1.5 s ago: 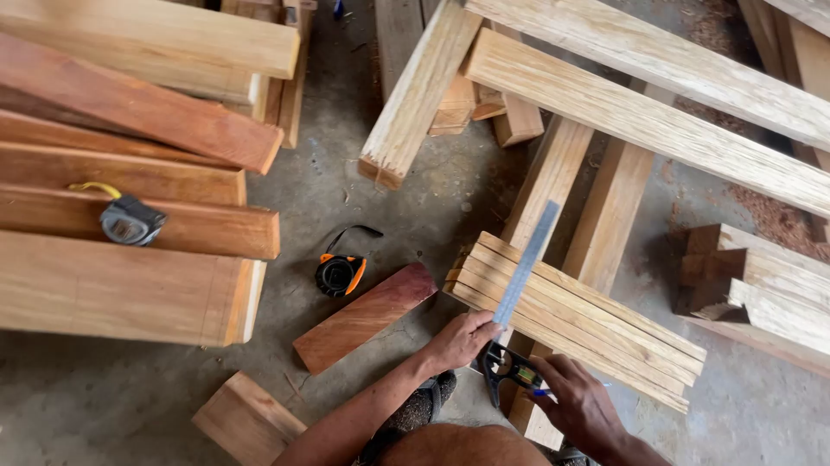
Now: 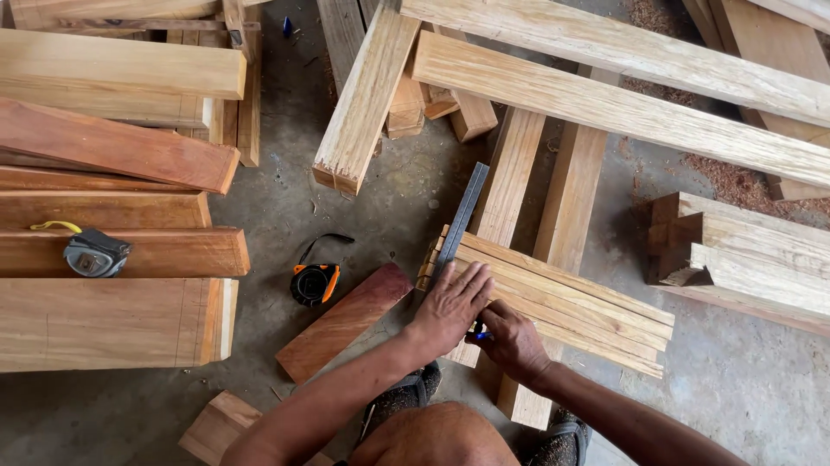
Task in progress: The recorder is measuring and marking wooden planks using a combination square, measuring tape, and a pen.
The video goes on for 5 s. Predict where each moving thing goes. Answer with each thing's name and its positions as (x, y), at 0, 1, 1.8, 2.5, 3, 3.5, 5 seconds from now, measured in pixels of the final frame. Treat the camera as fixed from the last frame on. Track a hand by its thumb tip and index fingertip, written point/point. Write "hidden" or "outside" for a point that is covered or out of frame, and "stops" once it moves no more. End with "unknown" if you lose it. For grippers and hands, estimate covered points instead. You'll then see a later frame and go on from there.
blue-capped pen: (481, 337) (516, 323) (677, 348) (678, 346) (675, 351) (678, 354) (662, 402)
left hand: (455, 306)/(489, 275) (469, 319)/(493, 267) (456, 316)/(489, 267) (457, 318)/(490, 266) (456, 326)/(488, 269) (462, 320)/(490, 269) (466, 307)/(490, 271)
right hand: (471, 340)/(476, 314) (495, 324)/(496, 302) (666, 320)/(663, 322) (667, 319)/(664, 322) (659, 330)/(661, 334) (665, 331)/(663, 333) (644, 369)/(642, 371)

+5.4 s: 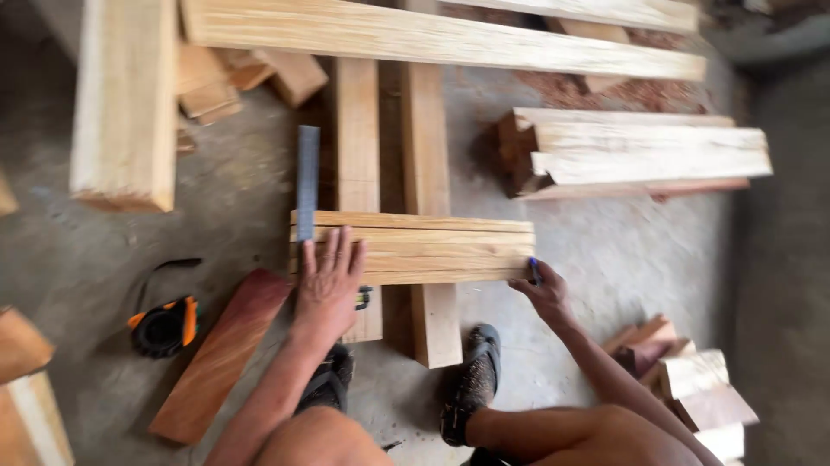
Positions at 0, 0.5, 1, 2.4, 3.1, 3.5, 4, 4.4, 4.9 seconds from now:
blue-capped pen: (534, 271) (537, 274) (553, 277) (558, 270) (572, 260) (489, 286) (479, 294) (486, 269) (352, 233)
bundle of pale wooden slats: (412, 249) (413, 248) (436, 247) stops
left hand: (339, 289)/(361, 237) (344, 295)/(361, 236) (353, 292)/(363, 240) (358, 287)/(369, 240) (361, 294)/(369, 243) (355, 288)/(369, 245) stops
right hand: (512, 283)/(524, 269) (520, 281)/(530, 265) (540, 281)/(544, 266) (543, 279)/(547, 267) (548, 272)/(555, 253) (472, 295)/(469, 279) (463, 303)/(462, 289) (477, 274)/(469, 271) (349, 240)/(353, 227)

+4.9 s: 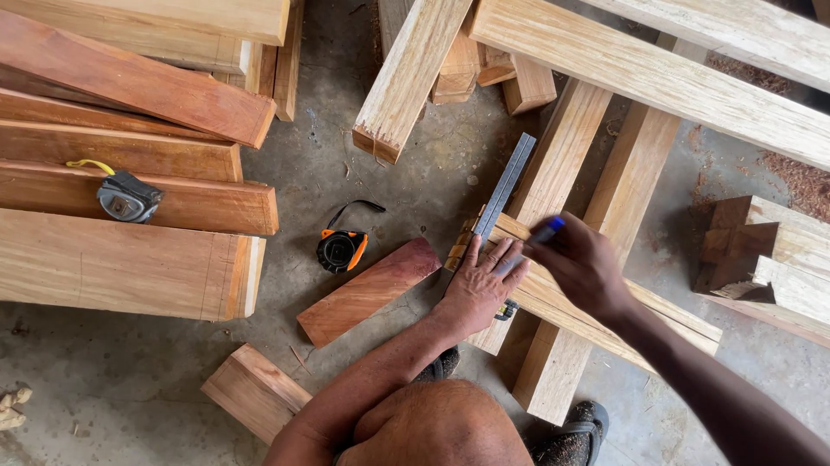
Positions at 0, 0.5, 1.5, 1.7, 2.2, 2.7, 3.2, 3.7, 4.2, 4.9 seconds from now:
metal combination square: (494, 208) (500, 196) (503, 188) (496, 202) (494, 208) (490, 213) (541, 373) (578, 427) (594, 432) (616, 419)
blue-capped pen: (533, 243) (470, 230) (477, 218) (455, 249) (494, 256) (600, 322) (609, 385) (603, 453) (596, 452) (644, 407)
short reddish-purple wooden plank: (370, 291) (370, 291) (370, 291) (370, 291) (370, 291) (370, 291) (370, 291) (370, 291) (374, 282) (379, 271)
left hand: (493, 292)/(526, 257) (491, 298)/(510, 277) (496, 290)/(531, 255) (508, 278)/(510, 256) (502, 299)/(527, 264) (490, 292)/(526, 259) (548, 414)/(564, 394) (488, 305)/(553, 244) (486, 297)/(547, 242) (358, 315)/(356, 275)
right hand: (529, 249)/(535, 238) (461, 232)/(472, 226) (480, 202)/(477, 202) (470, 234)/(454, 234) (486, 266)/(485, 251) (592, 331)/(593, 319) (593, 379)/(585, 372) (593, 449)/(590, 445) (599, 453)/(596, 445) (641, 407)/(633, 385)

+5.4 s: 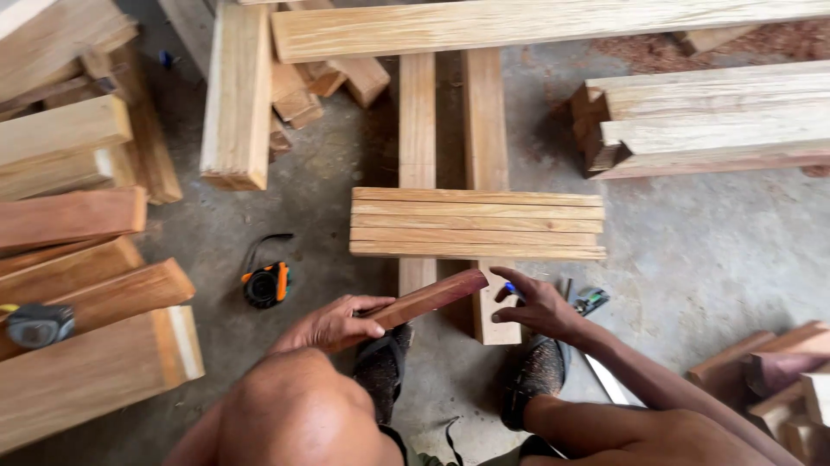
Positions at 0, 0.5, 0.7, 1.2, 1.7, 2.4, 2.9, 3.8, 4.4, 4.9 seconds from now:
blue-capped pen: (515, 293) (521, 326) (515, 312) (515, 308) (510, 303) (509, 302) (509, 302) (509, 302) (514, 295) (502, 286)
short reddish-purple wooden plank: (423, 302) (420, 317) (420, 299) (418, 283) (422, 277) (425, 273) (424, 273) stops
left hand: (377, 333)/(392, 304) (341, 303)/(354, 298) (340, 293)/(349, 287) (336, 272)/(345, 276) (334, 267)/(349, 260) (334, 267)/(347, 256) (331, 267)/(349, 257) (329, 267)/(348, 264) (334, 265)/(338, 261) (425, 291)/(437, 257)
right hand: (496, 314)/(490, 271) (492, 296)/(493, 319) (497, 280)/(487, 300) (500, 269)/(484, 292) (489, 284)/(488, 291) (493, 278)/(490, 285) (493, 277)/(490, 282) (491, 274)/(490, 282) (490, 278)/(492, 278) (478, 276)/(482, 275)

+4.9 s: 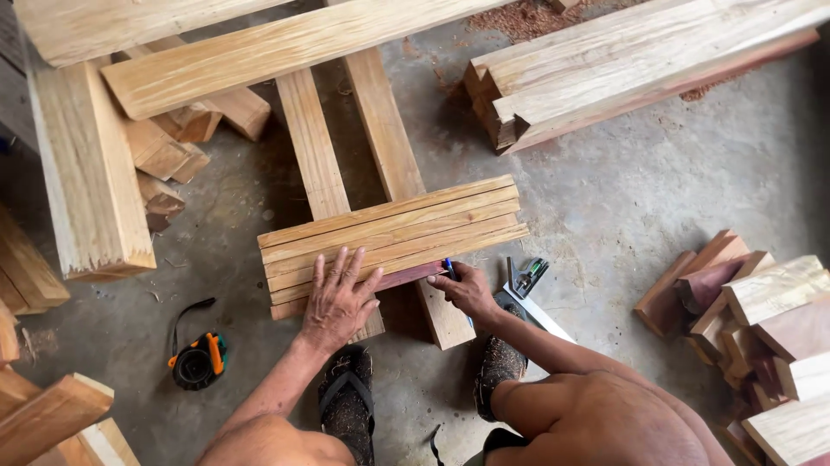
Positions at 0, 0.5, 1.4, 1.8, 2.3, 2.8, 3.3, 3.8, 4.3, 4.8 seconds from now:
blue-capped pen: (456, 282) (466, 281) (430, 255) (430, 259) (430, 258) (431, 258) (445, 261) stops
right hand: (430, 278)/(435, 274) (468, 256)/(450, 278) (406, 270)/(410, 263) (407, 272)/(410, 266) (407, 272)/(409, 266) (407, 272)/(410, 266) (418, 270)/(423, 262) stops

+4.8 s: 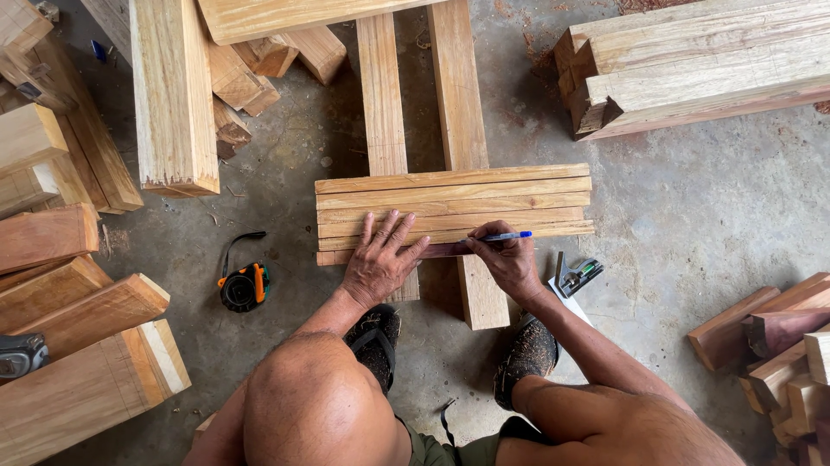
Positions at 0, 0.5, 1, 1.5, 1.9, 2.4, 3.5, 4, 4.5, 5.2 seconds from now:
metal combination square: (571, 287) (571, 287) (571, 287) (571, 287) (571, 287) (571, 287) (571, 287) (571, 287) (571, 287) (578, 326)
blue-capped pen: (501, 237) (510, 225) (374, 244) (369, 243) (371, 243) (370, 244) (391, 222) (649, 305) (634, 335) (618, 368)
short reddish-purple wooden plank: (407, 252) (414, 255) (417, 260) (410, 261) (408, 263) (407, 262) (412, 260) (413, 260) (406, 262) (332, 361)
left hand: (418, 264)/(427, 239) (420, 258)/(430, 240) (422, 266)/(421, 237) (417, 262)/(414, 227) (417, 262)/(412, 226) (418, 259)/(410, 225) (424, 266)/(425, 240) (427, 264)/(431, 244) (410, 268)/(431, 248) (726, 428)/(748, 379)
right hand: (470, 242)/(476, 237) (477, 229)/(484, 221) (356, 260)/(358, 250) (349, 257)/(354, 249) (352, 257)/(355, 248) (352, 258)/(355, 251) (371, 236)/(374, 232) (633, 294)/(634, 287) unknown

